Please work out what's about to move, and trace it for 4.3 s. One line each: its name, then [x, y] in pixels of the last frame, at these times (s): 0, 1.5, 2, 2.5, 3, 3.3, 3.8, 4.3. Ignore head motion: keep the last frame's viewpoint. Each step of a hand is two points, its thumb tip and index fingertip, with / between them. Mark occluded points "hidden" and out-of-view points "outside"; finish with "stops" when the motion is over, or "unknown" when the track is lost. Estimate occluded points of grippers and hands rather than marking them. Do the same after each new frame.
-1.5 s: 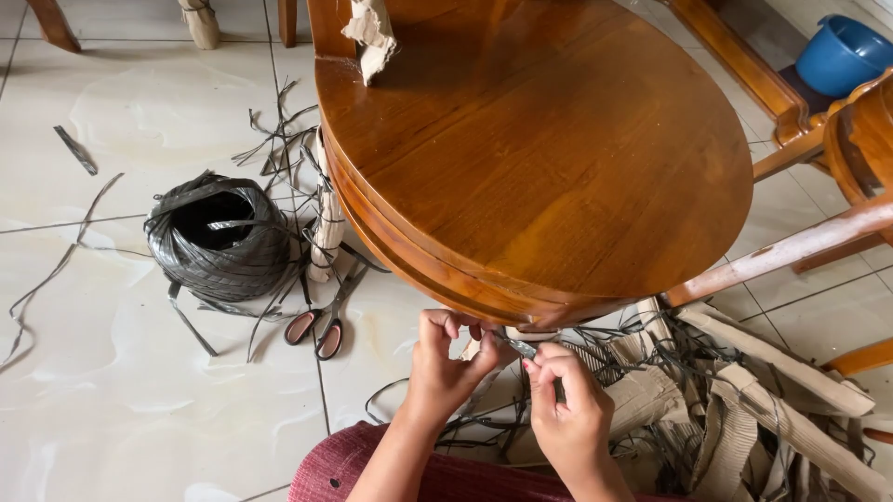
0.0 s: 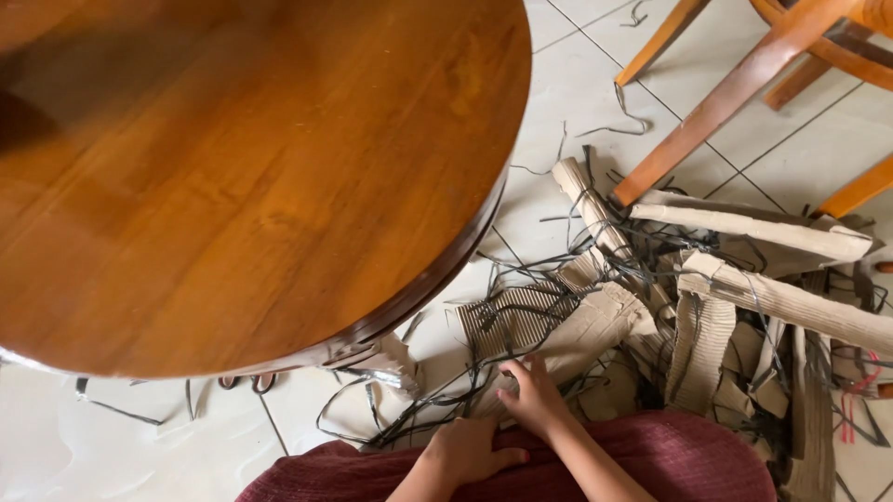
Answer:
dark plastic twine strand: [502, 371] [507, 398] [496, 387] [514, 313] [413, 311] [404, 320] [434, 362] [430, 376]
left hand: [528, 455]/[497, 431] [492, 399]/[489, 420] [439, 398]/[449, 410] [381, 334]/[381, 327] [406, 319]/[410, 310] [390, 334]/[395, 333] [410, 387]/[416, 391] [431, 385]/[440, 378]
right hand: [499, 392]/[502, 372] [517, 407]/[517, 411] [549, 382]/[542, 381] [538, 324]/[536, 319] [471, 311]/[475, 319] [472, 320]/[476, 321] [456, 367]/[450, 363] [420, 414]/[413, 395]

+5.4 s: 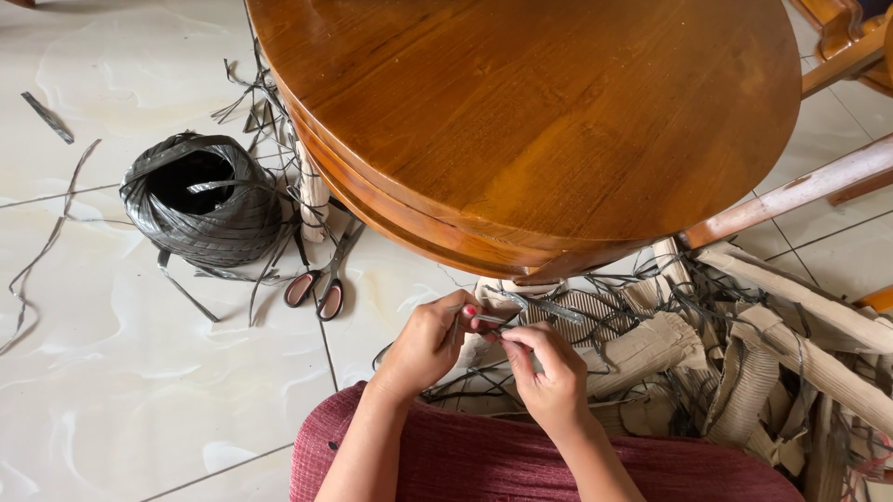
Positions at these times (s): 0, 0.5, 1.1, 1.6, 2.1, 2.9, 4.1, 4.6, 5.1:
dark plastic twine strand: [490, 323] [474, 315] [478, 319] [488, 314] [474, 313] [474, 317] [506, 317] [505, 323] [489, 325]
left hand: [472, 310]/[473, 328] [461, 297]/[459, 312] [471, 296]/[463, 287] [489, 324]/[493, 344] [437, 299]/[454, 304] [450, 274]/[463, 295] [492, 321]/[484, 323] [498, 314]/[498, 318] [491, 317]/[493, 317]
right hand: [508, 342]/[508, 336] [509, 332]/[484, 325] [510, 351]/[491, 336] [496, 334]/[489, 333] [500, 339]/[493, 322] [471, 358]/[473, 363] [525, 330]/[530, 344] [507, 352]/[496, 362] [487, 350]/[474, 362]

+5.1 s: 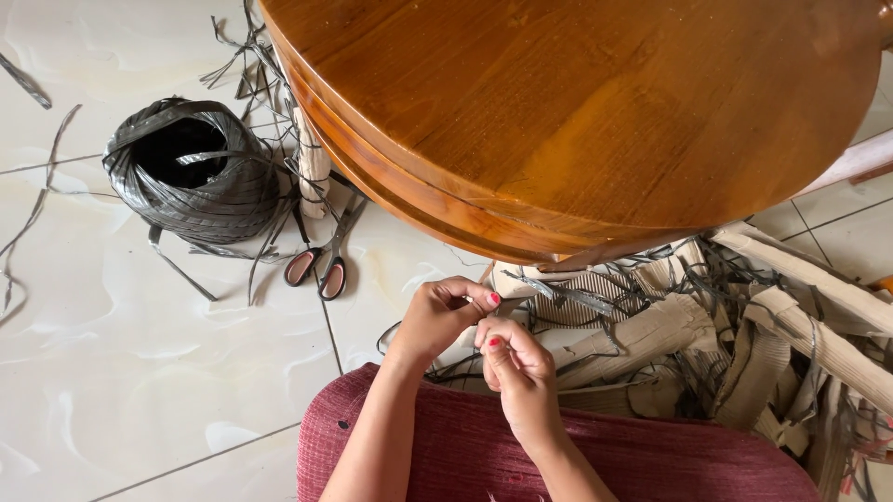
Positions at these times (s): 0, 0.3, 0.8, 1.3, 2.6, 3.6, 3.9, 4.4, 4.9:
dark plastic twine strand: [491, 311] [506, 313] [504, 314] [522, 310] [489, 310] [496, 305] [482, 295] [484, 295] [493, 299]
right hand: [490, 339]/[475, 350] [484, 344]/[477, 360] [490, 354]/[485, 354] [502, 323]/[514, 306] [487, 310]/[486, 301] [501, 311]/[498, 304] [500, 316]/[491, 305] [495, 312]/[488, 309] [497, 306]/[490, 310]

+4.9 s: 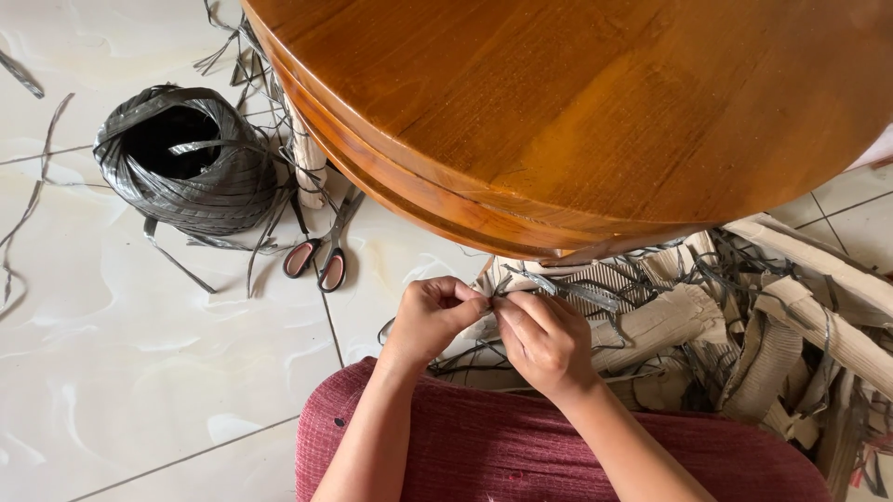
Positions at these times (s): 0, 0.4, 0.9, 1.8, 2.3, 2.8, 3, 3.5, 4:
left hand: [489, 305]/[486, 303] [501, 307]/[499, 302] [498, 306]/[495, 300] [490, 316]/[489, 314] [468, 284]/[472, 292] [472, 293]/[478, 297] [476, 294]/[480, 301] [478, 288]/[483, 293] [475, 272]/[481, 282]
right hand: [497, 301]/[491, 305] [499, 304]/[495, 309] [498, 309]/[496, 318] [503, 310]/[505, 316] [490, 354]/[480, 357] [496, 323]/[512, 292] [488, 312]/[493, 282] [497, 327]/[485, 322] [536, 338]/[523, 331]

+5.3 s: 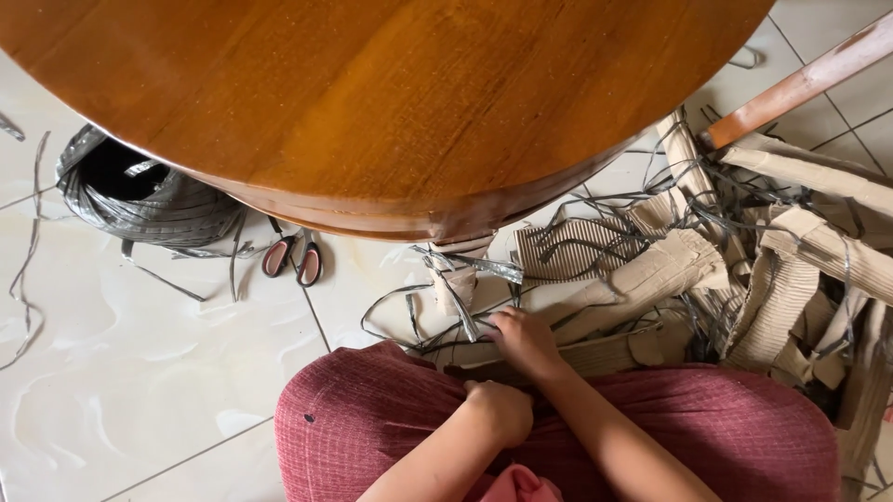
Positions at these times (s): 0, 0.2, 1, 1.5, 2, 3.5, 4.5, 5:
dark plastic twine strand: [488, 325] [489, 333] [493, 334] [428, 300] [434, 265] [450, 337] [457, 316] [433, 243]
left hand: [523, 418]/[525, 408] [523, 417]/[528, 404] [435, 326]/[443, 340] [413, 291]/[418, 284] [404, 253]/[388, 228] [424, 348]/[445, 355] [398, 326]/[415, 320] [415, 254]/[412, 222]
right hand: [483, 329]/[487, 320] [496, 324]/[496, 334] [549, 336]/[540, 338] [574, 274]/[570, 269] [524, 259]/[522, 264] [447, 331]/[465, 341] [560, 304]/[553, 299] [515, 247]/[513, 249]

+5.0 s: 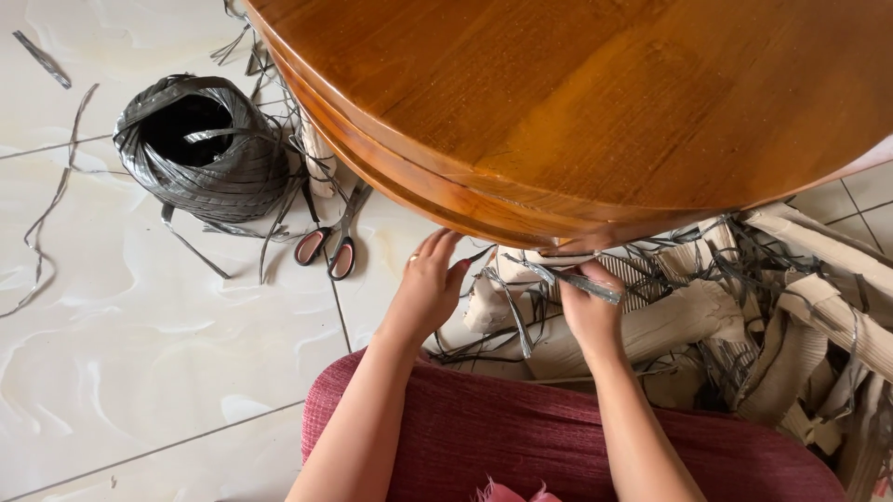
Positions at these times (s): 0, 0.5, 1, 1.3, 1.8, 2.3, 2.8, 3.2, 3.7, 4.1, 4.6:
dark plastic twine strand: [479, 255] [473, 279] [493, 333] [489, 335] [482, 331] [485, 317] [501, 289] [554, 285] [542, 287] [524, 304] [516, 298]
left hand: [463, 263]/[463, 232] [467, 292]/[470, 283] [463, 339]/[469, 348] [462, 341]/[463, 354] [477, 351]/[477, 359] [481, 322]/[456, 276] [500, 299]/[496, 253] [558, 292]/[547, 247] [531, 287]/[541, 287] [534, 289]/[533, 279] [532, 292]/[538, 297]
right hand: [556, 271]/[553, 273] [532, 297]/[531, 306] [528, 338]/[529, 316] [489, 318]/[517, 335] [474, 322]/[505, 339] [492, 313]/[488, 327] [503, 303]/[485, 304] [548, 295]/[530, 302] [535, 300]/[524, 315] [524, 319]/[511, 330] [513, 316]/[511, 314]

